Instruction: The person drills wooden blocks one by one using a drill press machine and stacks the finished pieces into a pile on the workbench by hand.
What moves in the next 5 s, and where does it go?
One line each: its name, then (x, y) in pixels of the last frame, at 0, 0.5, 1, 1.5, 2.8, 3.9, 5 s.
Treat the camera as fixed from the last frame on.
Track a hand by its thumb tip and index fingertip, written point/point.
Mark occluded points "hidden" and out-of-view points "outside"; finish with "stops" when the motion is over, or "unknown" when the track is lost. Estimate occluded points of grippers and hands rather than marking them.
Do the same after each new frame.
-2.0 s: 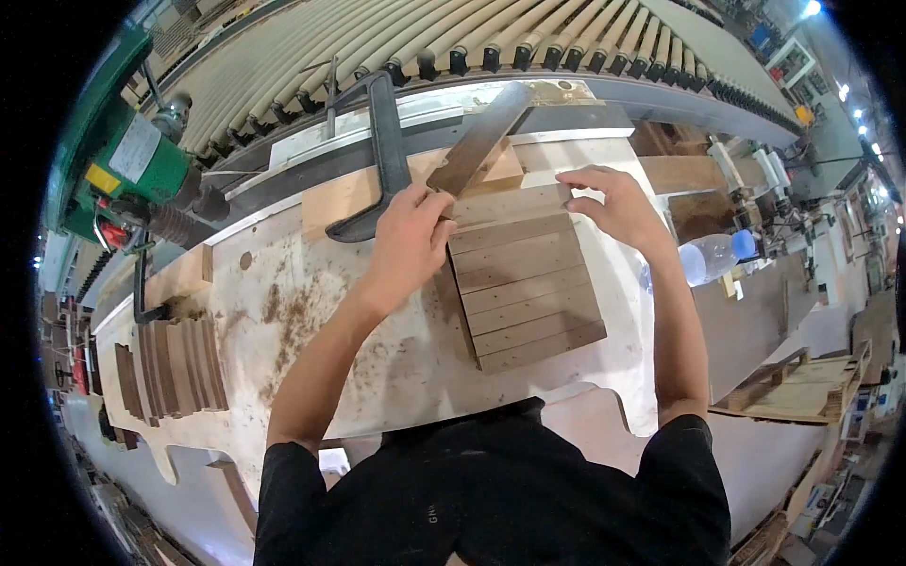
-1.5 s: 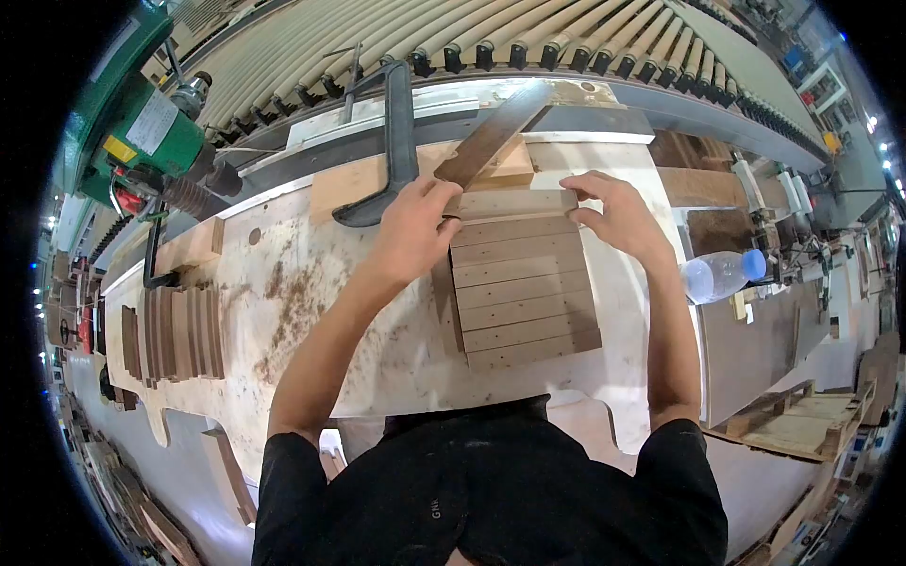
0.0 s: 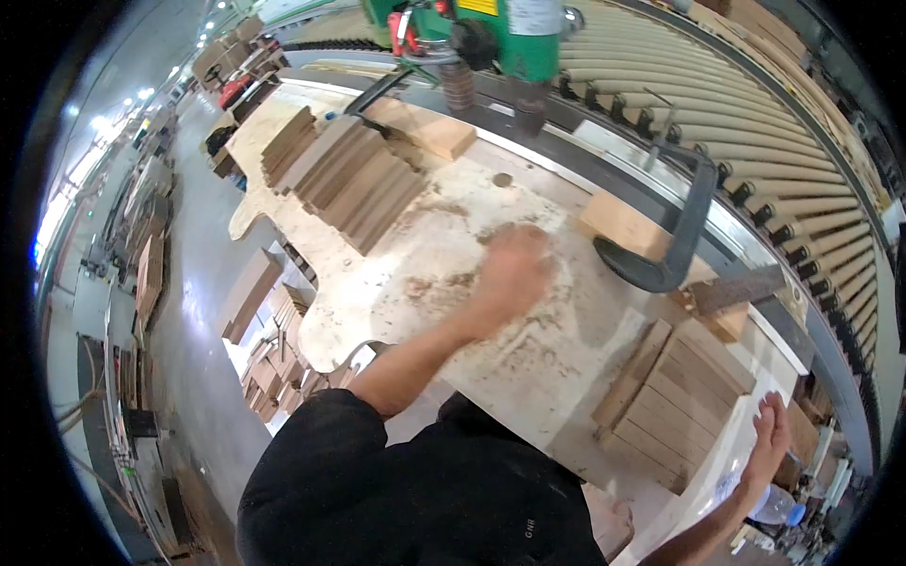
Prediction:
wooden block: (392, 215) (387, 200) (476, 175) (493, 139) (509, 152) (544, 169) (545, 176)
drill press feed lever: hidden hidden hidden hidden (588, 102) (623, 73) (629, 2)
left hand: (552, 264)/(550, 237) (396, 216)/(391, 205) (494, 185)/(505, 178) (501, 147)/(509, 122) (501, 159)/(511, 135) (517, 164)/(521, 121) (516, 173)/(517, 156)
right hand: (770, 409)/(775, 395) (762, 298)/(771, 275) (653, 59)/(654, 63) outside (579, 98)/(587, 100) (647, 108)/(656, 111) outside

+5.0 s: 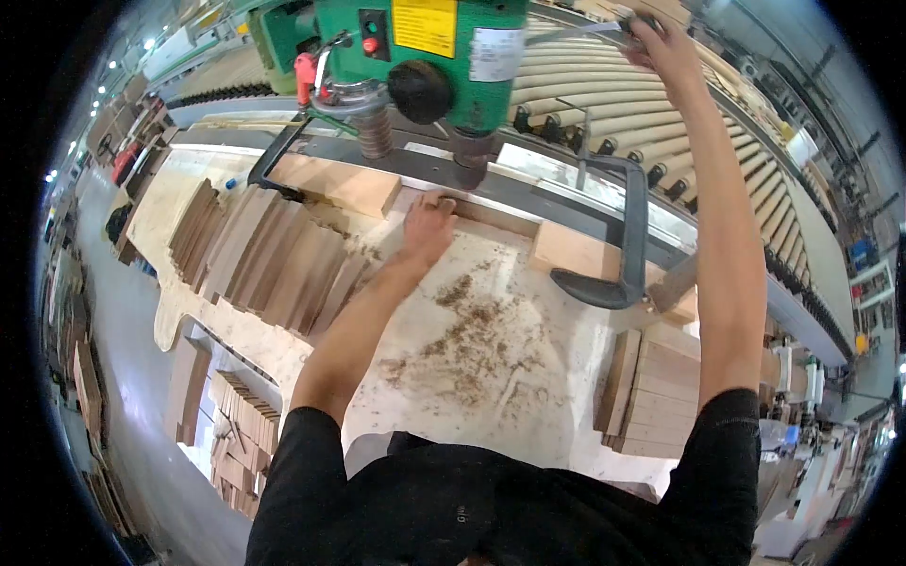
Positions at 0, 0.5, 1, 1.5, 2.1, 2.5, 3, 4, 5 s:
wooden block: (484, 216) (486, 256) (718, 357) (718, 356) (721, 357) (719, 355) (679, 329) stops
wooden block: hidden hidden hidden hidden hidden hidden (352, 311) (448, 201) (442, 197)
drill press feed lever: (580, 31) (562, 22) (541, 12) (541, 12) (541, 12) (541, 12) hidden hidden (588, 68)
left hand: (454, 218)/(450, 200) (436, 280)/(437, 262) (666, 338)/(678, 324) (668, 339)/(681, 322) (669, 346)/(679, 312) (661, 359)/(670, 321) (509, 306)/(494, 277) (444, 214)/(455, 191) (439, 203)/(442, 174)
right hand: (634, 23)/(629, 16) (639, 60)/(630, 48) (727, 364)/(733, 336) (719, 364)/(722, 341) (725, 362)/(731, 344) (728, 364)/(718, 363) (748, 366)/(749, 352) (620, 86)/(616, 85) (642, 69)/(627, 71)

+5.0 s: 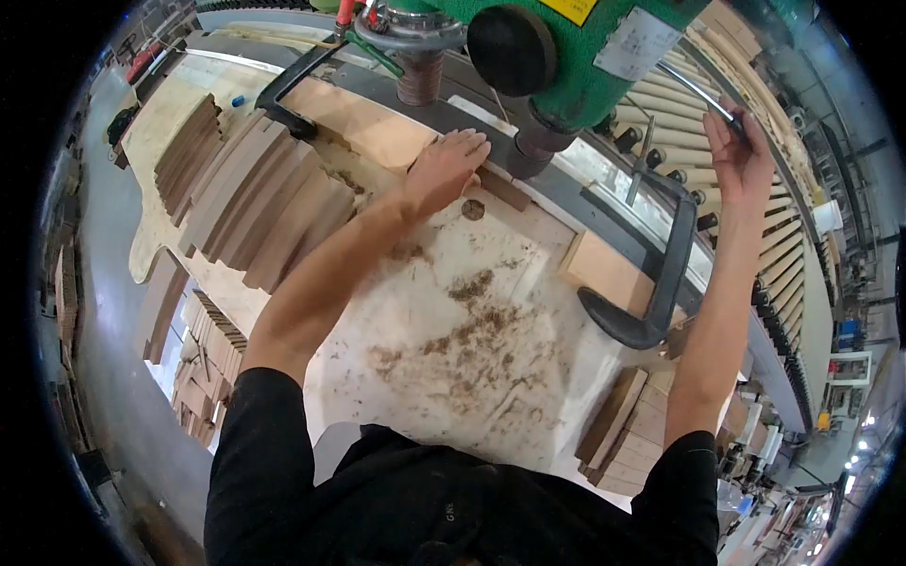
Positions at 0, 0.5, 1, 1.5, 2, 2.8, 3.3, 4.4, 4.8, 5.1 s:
wooden block: (486, 180) (493, 181) (489, 182) (538, 210) (531, 204) (526, 206) (485, 249) (683, 418) stops
drill press feed lever: (701, 93) (597, 124) (622, 111) (704, 100) (606, 118) (708, 90) hidden (730, 50) stops
left hand: (473, 178)/(487, 145) (473, 178)/(487, 144) (469, 176)/(488, 143) (501, 198)/(517, 147) (498, 196)/(519, 141) (490, 201)/(493, 180) (438, 254)/(445, 239) (654, 408)/(671, 392) (656, 408)/(677, 377) (660, 414)/(692, 359)
right hand: (749, 117)/(733, 111) (593, 129)/(600, 125) (619, 146)/(626, 140) (739, 136)/(737, 126) (597, 140)/(609, 137) (747, 123)/(741, 112) (759, 4)/outside (694, 440)/(705, 429) (690, 439)/(713, 421) (690, 446)/(727, 406)

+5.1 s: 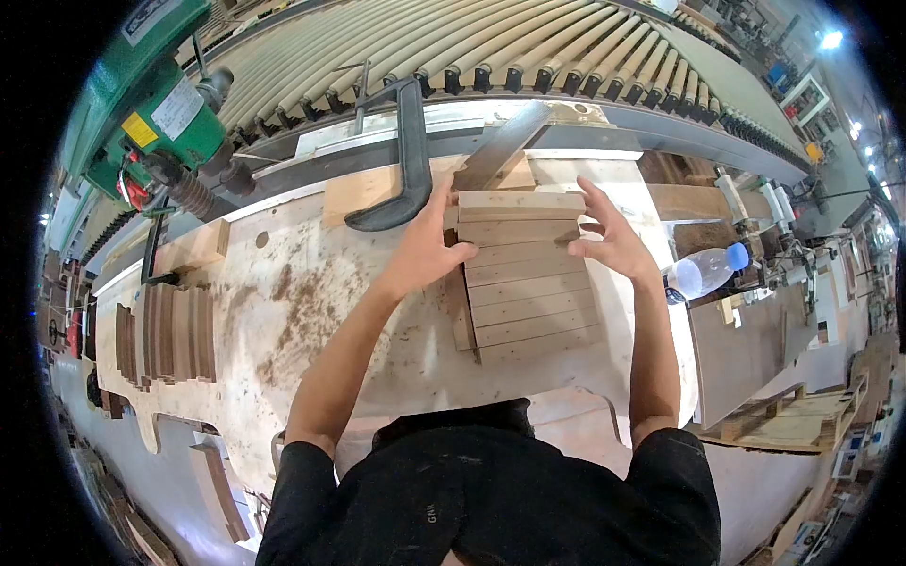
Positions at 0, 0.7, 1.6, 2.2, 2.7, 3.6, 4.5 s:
wooden block: (521, 202) (521, 207) (518, 208) (517, 207) (516, 206) (482, 209) (482, 209)
left hand: (473, 247)/(449, 178) (471, 253)/(460, 198) (474, 258)/(456, 199) (475, 259)/(442, 198) (489, 275)/(448, 209) (300, 287)/(287, 269) (146, 351)/(140, 347)
right hand: (569, 251)/(581, 182) (569, 239)/(569, 186) (593, 207)/(572, 187) (597, 200)/(576, 187) (591, 198)/(568, 192) (646, 190)/(627, 172) (254, 76)/(291, 38)

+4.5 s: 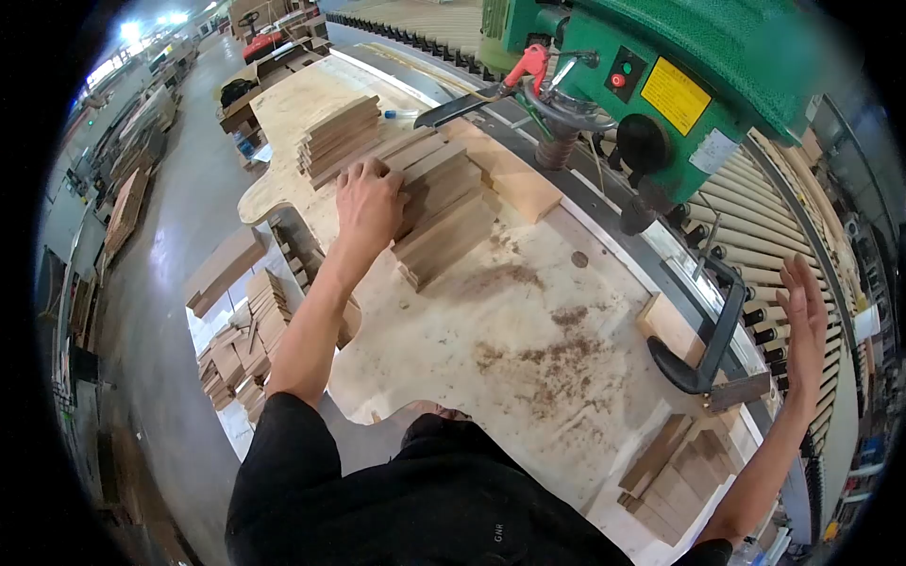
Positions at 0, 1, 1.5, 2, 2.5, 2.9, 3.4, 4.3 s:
wooden block: (401, 157) (583, 252) (595, 235) (595, 237) (595, 238) (595, 239) (591, 235) (623, 263)
drill press feed lever: hidden hidden hidden hidden (710, 204) (670, 208) (749, 192) (671, 216)
left hand: (403, 195)/(400, 181) (552, 250)/(564, 240) (592, 236)/(604, 210) unknown
right hand: (797, 286)/(799, 259) (802, 111)/(785, 101) (781, 64)/(765, 55) unknown

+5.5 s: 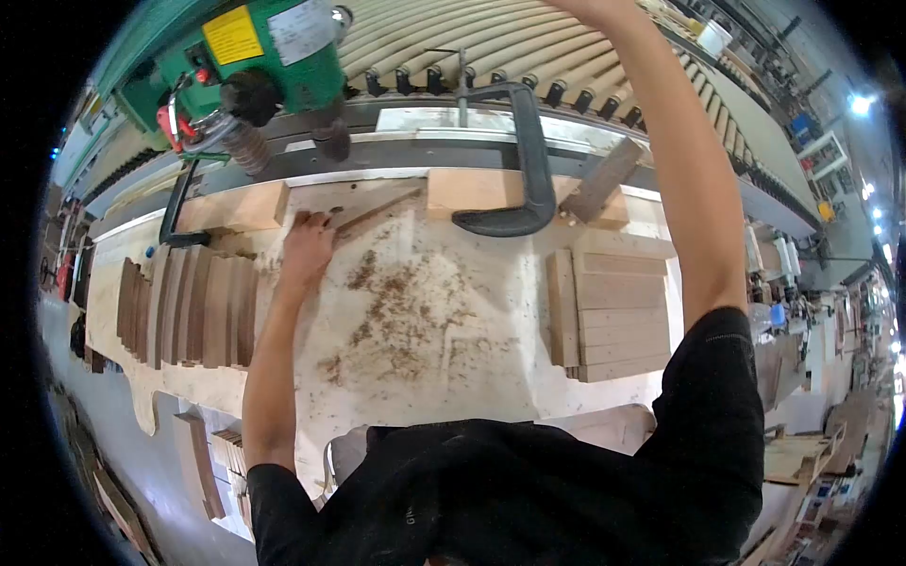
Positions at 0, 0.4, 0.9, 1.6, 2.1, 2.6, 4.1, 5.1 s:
wooden block: hidden (550, 263) (643, 271) (632, 265) (627, 267) (627, 267) (627, 267) hidden
wooden block: hidden hidden hidden hidden hidden (214, 308) (334, 187) (342, 188)
drill press feed lever: hidden outside outside outside hidden hidden hidden (405, 75)

